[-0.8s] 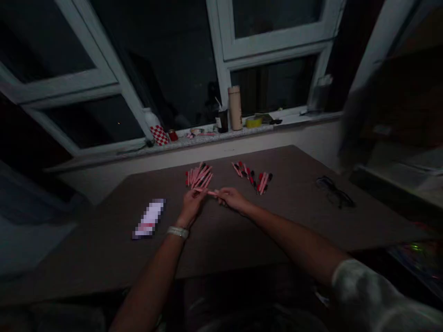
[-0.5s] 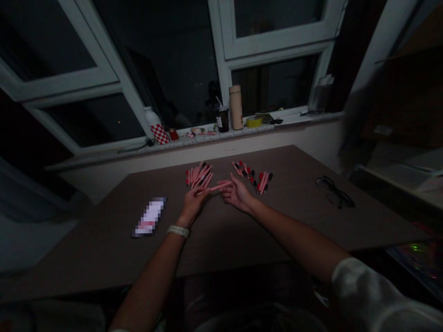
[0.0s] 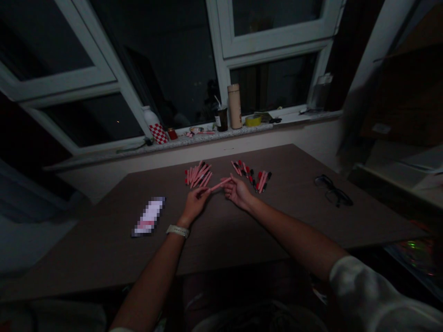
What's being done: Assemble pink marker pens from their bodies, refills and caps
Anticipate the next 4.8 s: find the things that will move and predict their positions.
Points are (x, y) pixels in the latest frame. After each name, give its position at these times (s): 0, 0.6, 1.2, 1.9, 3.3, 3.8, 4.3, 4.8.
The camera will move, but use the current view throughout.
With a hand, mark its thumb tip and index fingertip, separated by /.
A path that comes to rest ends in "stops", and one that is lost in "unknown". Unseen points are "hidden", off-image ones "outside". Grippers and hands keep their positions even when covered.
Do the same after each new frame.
pink marker pen: (219, 185) (212, 180) hidden hidden hidden (208, 179) stops

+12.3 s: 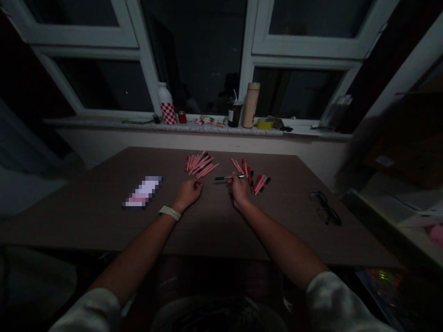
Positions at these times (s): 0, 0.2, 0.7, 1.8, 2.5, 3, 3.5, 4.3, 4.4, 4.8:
clear pen body with black grip: (225, 178) (224, 178) (223, 180) hidden (232, 172) (220, 181) (215, 183) (214, 183) (214, 183) (218, 181)
black pen cap: (241, 176) (240, 176) (239, 175) hidden (247, 172) (235, 175) (229, 176) (227, 177) (227, 177) (232, 175)
thin pen refill: hidden hidden hidden (210, 176) (209, 181) (207, 184) hidden hidden hidden (206, 185)
left hand: (201, 186)/(202, 186) (201, 187)/(202, 188) (204, 181)/(203, 180) (200, 176)/(199, 178) (200, 185)/(199, 186) (210, 186)/(207, 183) stops

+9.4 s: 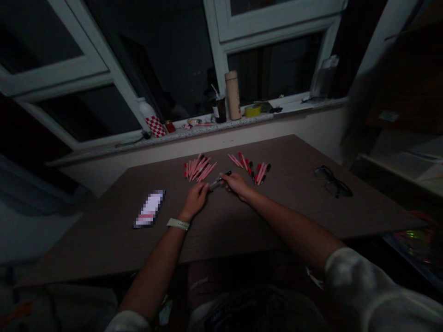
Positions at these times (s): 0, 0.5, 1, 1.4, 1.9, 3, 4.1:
left hand: (209, 185)/(211, 190) (209, 185)/(212, 190) (212, 187)/(212, 186) (208, 185)/(210, 190) (212, 191)/(211, 190) (217, 195)/(221, 186) (198, 188)/(201, 184)
right hand: (220, 174)/(221, 184) (220, 174)/(222, 185) (221, 172)/(224, 183) (224, 172)/(227, 182) (226, 175)/(228, 182) (224, 176)/(226, 182) (227, 181)/(228, 180)

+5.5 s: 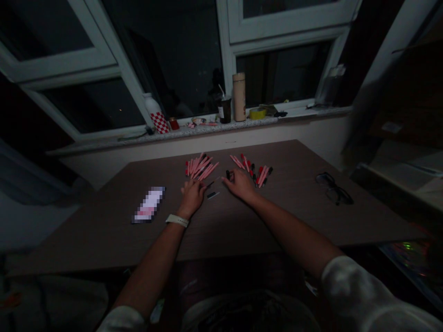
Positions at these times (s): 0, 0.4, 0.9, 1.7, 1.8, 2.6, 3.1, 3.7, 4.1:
left hand: (205, 188)/(205, 186) (203, 182)/(206, 180) (209, 183)/(210, 180) (214, 185)/(213, 187) (212, 183)/(211, 185) (218, 182)/(220, 181) (222, 183)/(222, 184) (222, 188)/(221, 188) (219, 181)/(218, 182)
right hand: (223, 179)/(229, 175) (224, 174)/(230, 167) (213, 187)/(212, 185) (214, 191)/(214, 193) (214, 191)/(215, 194) (221, 183)/(224, 186) (223, 180)/(225, 184) (227, 177)/(228, 180) (220, 181)/(222, 184)

